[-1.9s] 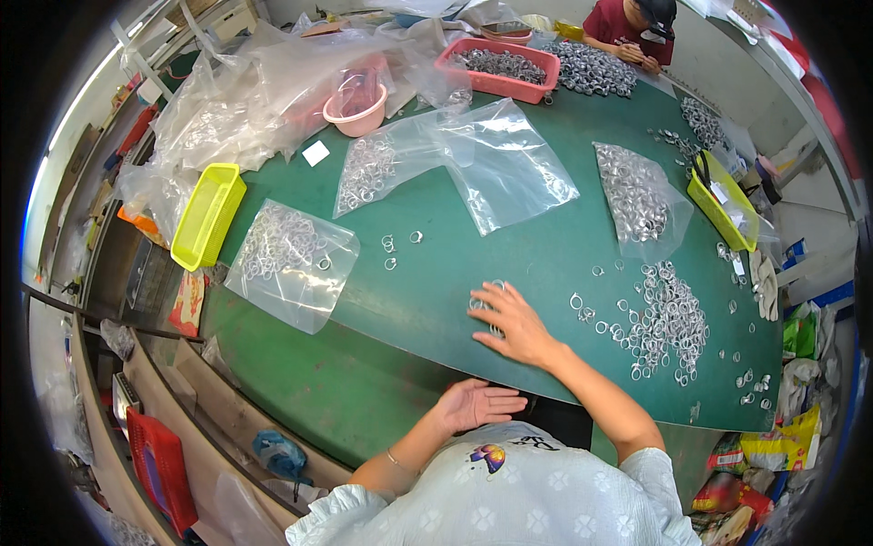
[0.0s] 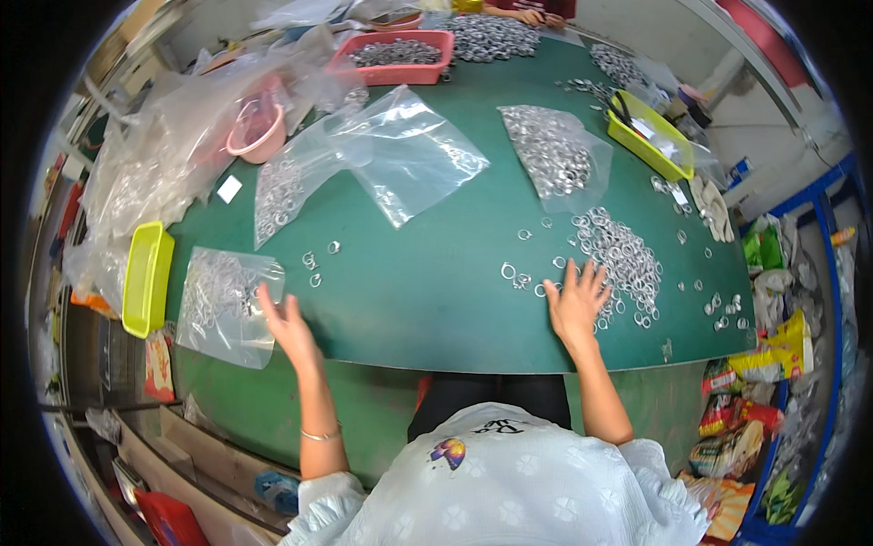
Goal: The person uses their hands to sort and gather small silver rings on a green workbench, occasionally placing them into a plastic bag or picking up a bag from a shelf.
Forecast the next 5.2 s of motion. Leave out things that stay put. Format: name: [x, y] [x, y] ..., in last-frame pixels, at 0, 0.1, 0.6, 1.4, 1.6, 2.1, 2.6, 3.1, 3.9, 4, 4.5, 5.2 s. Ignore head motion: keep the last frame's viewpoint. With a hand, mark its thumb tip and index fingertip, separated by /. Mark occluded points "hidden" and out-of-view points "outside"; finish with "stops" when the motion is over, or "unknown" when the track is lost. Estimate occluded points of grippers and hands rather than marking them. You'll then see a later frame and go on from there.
cluster of silver rings: hidden hidden [506, 299] [456, 280] [451, 280] [424, 275] [432, 274] [432, 276] [436, 280] [442, 282] stops
left hand: [291, 297]/[265, 283] [381, 310]/[367, 281] [469, 309]/[488, 284] [460, 298]/[464, 265] [475, 304]/[485, 280] [442, 306]/[454, 286] [452, 307]/[469, 281] [460, 302]/[466, 275] [476, 307]/[485, 293] [509, 323]/[519, 311] [520, 349]/[522, 344] [461, 320]/[468, 304]
right hand: [544, 284]/[571, 262] [515, 295]/[538, 265] [519, 331]/[529, 295] [468, 324]/[473, 293] [492, 334]/[499, 301] [484, 346]/[485, 315] [531, 341]/[535, 320] [548, 323]/[555, 300] [558, 331]/[565, 313] [555, 337]/[560, 321] [555, 347]/[561, 341] [516, 366]/[527, 335]

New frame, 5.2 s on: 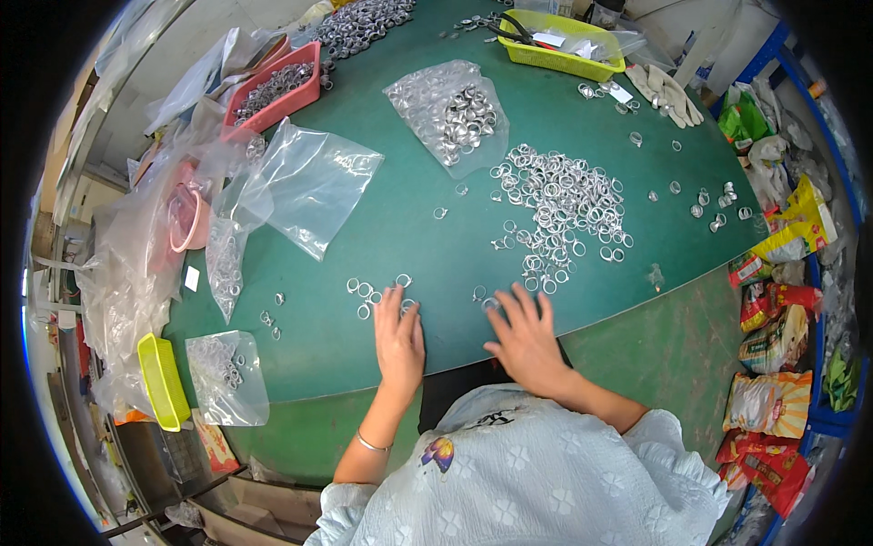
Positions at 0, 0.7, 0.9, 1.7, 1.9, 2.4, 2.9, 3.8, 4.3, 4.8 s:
cluster of silver rings: [379, 296] [375, 290] [366, 286] [365, 313] [366, 293] [384, 304] [403, 334] [393, 346] [396, 341] [397, 340]
left hand: [415, 321]/[415, 303] [406, 303]/[408, 279] [394, 302]/[395, 279] [385, 329]/[384, 307] [378, 297]/[366, 275] [400, 328]/[390, 299] [418, 338]/[409, 312] [464, 348]/[470, 321] [458, 347]/[462, 323] [445, 349]/[450, 328]
right hand: [486, 347]/[487, 313] [469, 283]/[475, 243] [499, 242]/[502, 213] [491, 287]/[500, 248] [516, 255]/[532, 218] [487, 331]/[492, 288] [460, 362]/[461, 316] [479, 356]/[484, 312] [472, 366]/[478, 320] [523, 279]/[534, 249]

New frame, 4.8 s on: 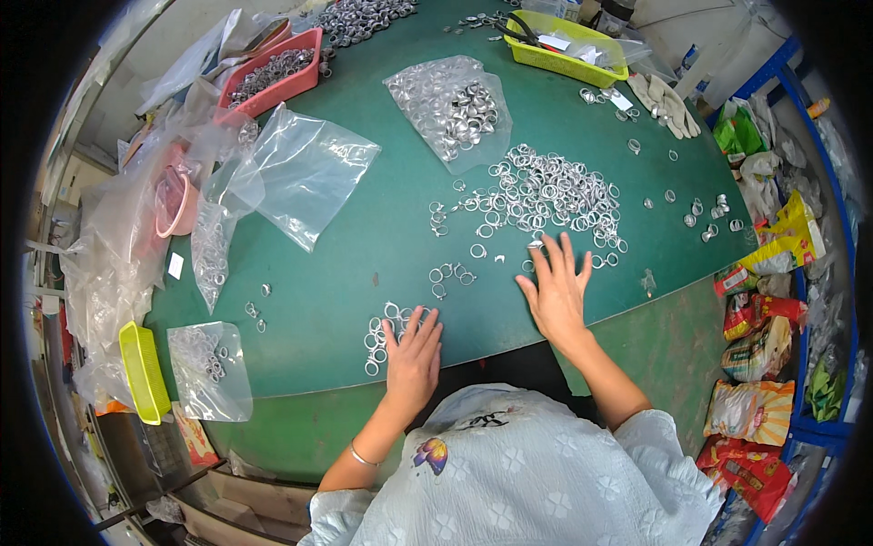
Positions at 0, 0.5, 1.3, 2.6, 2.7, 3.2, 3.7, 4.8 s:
left hand: [436, 347]/[441, 326] [410, 336]/[416, 319] [479, 332]/[484, 306] [422, 344]/[418, 318] [415, 345]/[409, 317] [421, 340]/[429, 323] [416, 337]/[426, 322] [416, 341]/[367, 304]
right hand: [517, 279]/[530, 250] [488, 285]/[497, 246] [493, 288]/[498, 256] [437, 345]/[427, 336] [424, 337]/[414, 324] [529, 255]/[529, 231] [472, 228]/[467, 208] [494, 243]/[500, 208]

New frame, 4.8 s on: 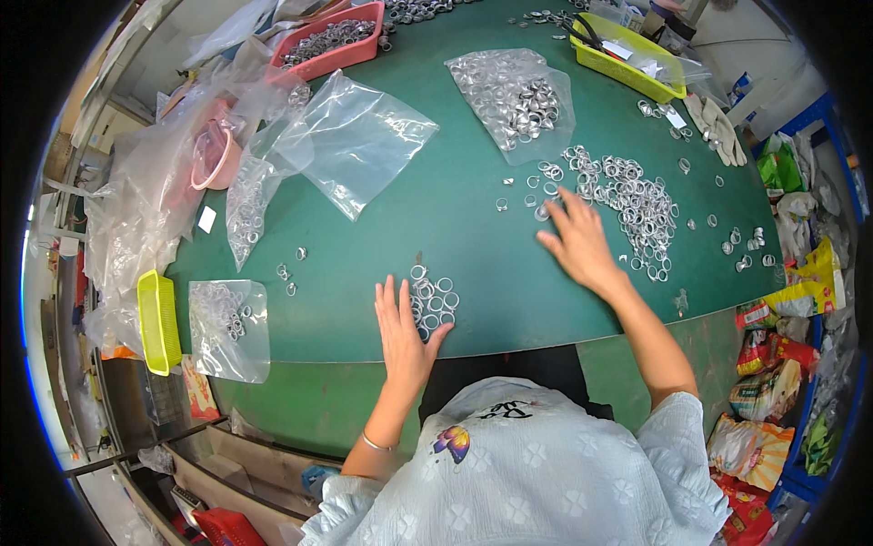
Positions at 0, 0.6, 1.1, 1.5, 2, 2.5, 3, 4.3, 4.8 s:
left hand: [449, 325]/[405, 281] [413, 313]/[393, 288] [431, 294]/[427, 270] [460, 304]/[462, 277] [500, 311]/[508, 283] [477, 281]/[483, 250] [503, 320]/[514, 295] [526, 335]/[532, 295] [543, 325]/[554, 299]
right hand: [539, 238]/[549, 205] [557, 219]/[571, 190] [532, 292]/[533, 250] [528, 296]/[525, 258] [548, 303]/[545, 288] [516, 318]/[519, 277] [566, 298]/[568, 271] [561, 301]/[561, 278] [577, 287]/[562, 268]

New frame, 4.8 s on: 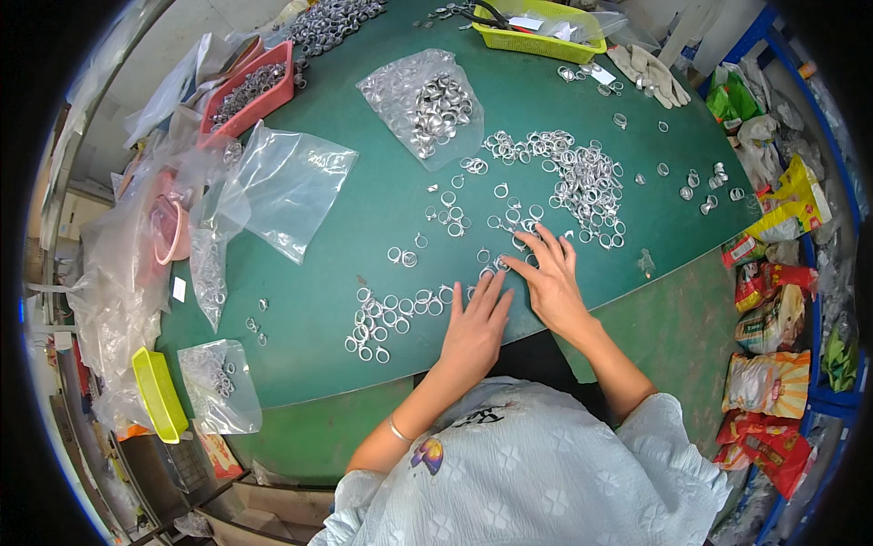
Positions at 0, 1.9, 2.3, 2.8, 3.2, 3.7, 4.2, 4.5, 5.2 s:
left hand: [504, 321]/[509, 293] [482, 287]/[480, 280] [450, 315]/[457, 293] [465, 322]/[472, 294] [463, 320]/[470, 301] [474, 319]/[477, 298] [484, 317]/[491, 289] stops
right hand: [530, 275]/[510, 260] [513, 282]/[506, 267] [540, 261]/[542, 246] [493, 297]/[498, 271] [512, 259]/[525, 234] [518, 254]/[529, 225] [516, 254]/[521, 227] [511, 299]/[513, 270] [520, 263]/[519, 243]

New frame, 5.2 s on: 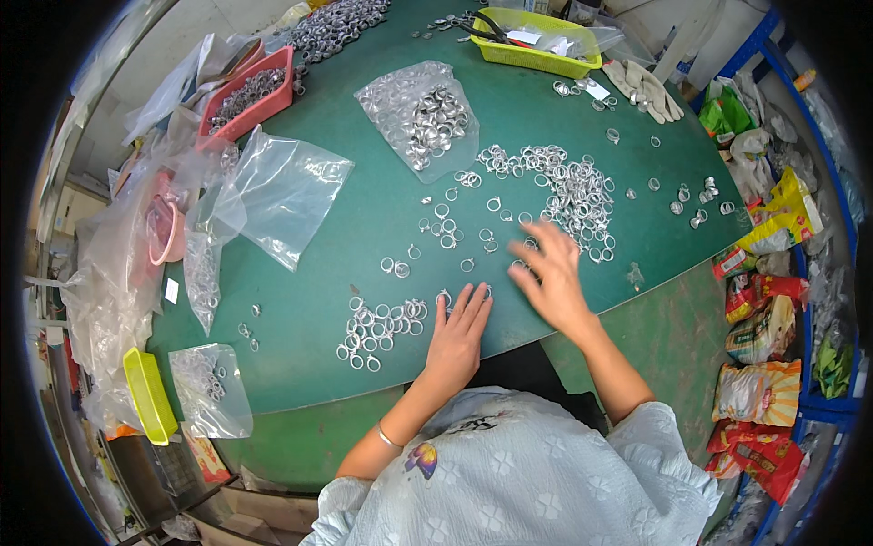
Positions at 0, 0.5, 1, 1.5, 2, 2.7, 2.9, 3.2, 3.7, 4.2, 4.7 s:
cluster of silver rings: [378, 329] [378, 329] [372, 330] [376, 330] [368, 332] [368, 332] [370, 334] [378, 334] [388, 326] [389, 334] [403, 331]
handful of silver rings: hidden hidden hidden [421, 317] [438, 343] [465, 375] [448, 385] [456, 378] [445, 389] [452, 418] [429, 412]
left hand: [474, 330]/[485, 302] [467, 328]/[477, 305] [418, 349]/[421, 331] [435, 363]/[471, 357] [429, 344]/[481, 341] [449, 344]/[474, 346] [441, 362]/[464, 362] [438, 344]/[482, 344] [444, 359]/[464, 359] [450, 393]/[475, 398] [421, 389]/[432, 396]
right hand: [510, 275]/[509, 256] [494, 318]/[490, 293] [481, 325]/[475, 301] [450, 350]/[432, 316] [455, 364]/[428, 339] [412, 357]/[392, 334] [373, 354]/[347, 321] [384, 351]/[357, 320] [456, 402]/[434, 380] [395, 363]/[370, 337] [435, 379]/[423, 382]

